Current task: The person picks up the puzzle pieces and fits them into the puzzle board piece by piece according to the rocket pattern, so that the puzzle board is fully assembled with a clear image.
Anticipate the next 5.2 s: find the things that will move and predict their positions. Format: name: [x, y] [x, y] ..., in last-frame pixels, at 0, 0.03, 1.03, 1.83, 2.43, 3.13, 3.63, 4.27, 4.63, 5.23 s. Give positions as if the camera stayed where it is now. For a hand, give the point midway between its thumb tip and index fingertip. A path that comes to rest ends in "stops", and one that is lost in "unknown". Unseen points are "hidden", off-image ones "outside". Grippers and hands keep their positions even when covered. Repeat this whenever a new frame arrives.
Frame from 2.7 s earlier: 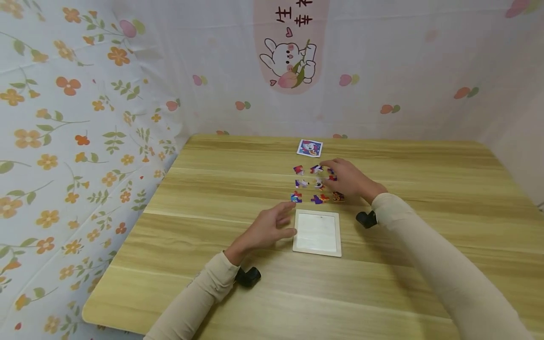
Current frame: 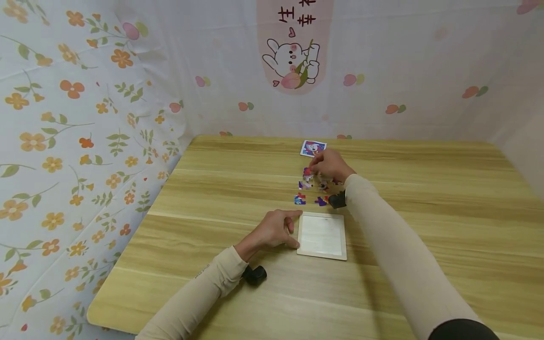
red and purple corner puzzle piece: [308, 173] [308, 173] [318, 177] [320, 185] [315, 192] [310, 214] [308, 220] stops
right hand: [314, 168] [315, 168] [324, 174] [324, 180] [318, 188] [314, 207] [314, 216] [314, 212] [313, 219] [309, 222]

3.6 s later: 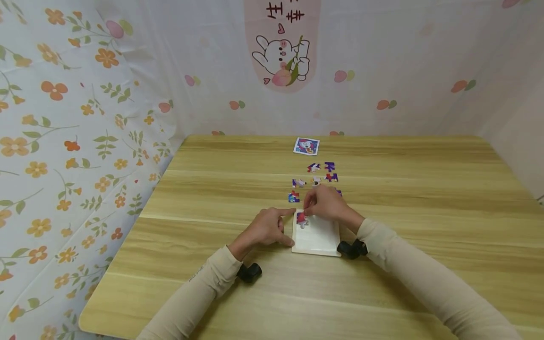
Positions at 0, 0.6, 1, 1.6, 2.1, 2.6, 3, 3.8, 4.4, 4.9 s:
right hand: [308, 213] [307, 210] [307, 216] [303, 220] [305, 212] [309, 185] [315, 169] [321, 166] [325, 165] [328, 170]

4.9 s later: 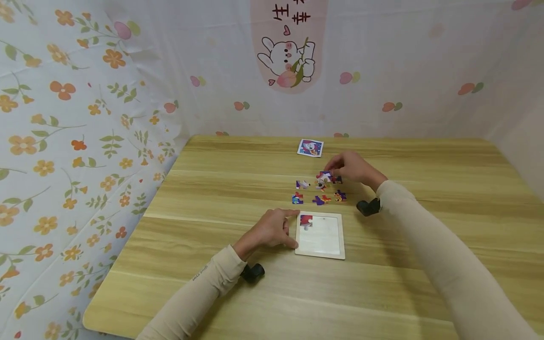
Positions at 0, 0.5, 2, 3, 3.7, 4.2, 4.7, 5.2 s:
purple, red and white edge puzzle piece: [324, 177] [323, 192] [319, 220] stops
right hand: [332, 172] [330, 188] [326, 216] [320, 223] [320, 222] [323, 212] [333, 180] [338, 164]

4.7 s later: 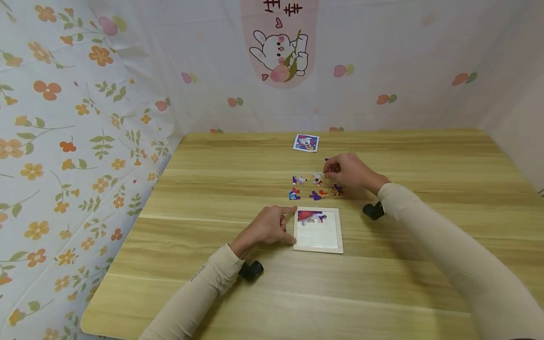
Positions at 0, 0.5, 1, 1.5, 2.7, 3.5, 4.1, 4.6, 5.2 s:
dark purple corner puzzle piece: [327, 161] [327, 161] [329, 162] [330, 161] [335, 183] [333, 197] [333, 207] [332, 215] [329, 215]
right hand: [329, 175] [334, 158] [334, 162] [335, 159] [341, 177] [339, 192] [338, 202] [337, 209] [336, 211]

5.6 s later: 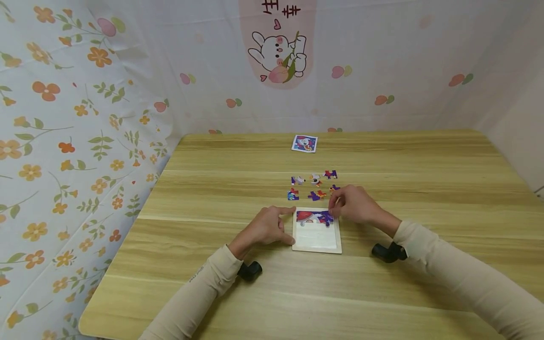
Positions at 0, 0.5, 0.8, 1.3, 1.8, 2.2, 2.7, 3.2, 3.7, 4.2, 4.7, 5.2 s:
white puzzle piece with purple edge: [298, 180] [298, 180] [298, 180] [298, 180] [298, 180] [298, 180] [298, 180] [298, 179] [299, 183] [304, 186] [305, 196] [307, 209]
right hand: [334, 213] [333, 215] [333, 216] [332, 215] [318, 206] [306, 190] [302, 181] [302, 181] [306, 180] [310, 182] [313, 193] [314, 206]

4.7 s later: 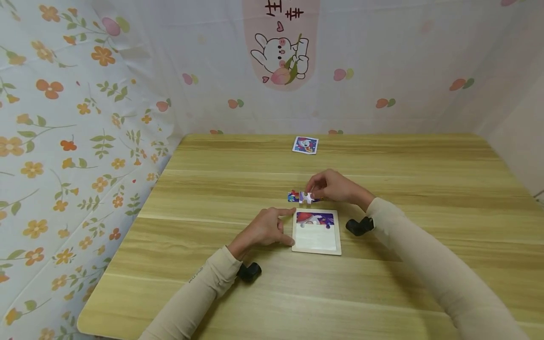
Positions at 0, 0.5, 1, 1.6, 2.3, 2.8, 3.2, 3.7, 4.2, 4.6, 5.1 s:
white puzzle piece with purple edge: [305, 197] [307, 211] [304, 224] stops
right hand: [313, 195] [314, 208] [312, 219] [311, 225] [308, 226] [307, 226] [311, 213] [319, 189] [318, 180] [320, 181] [323, 176]

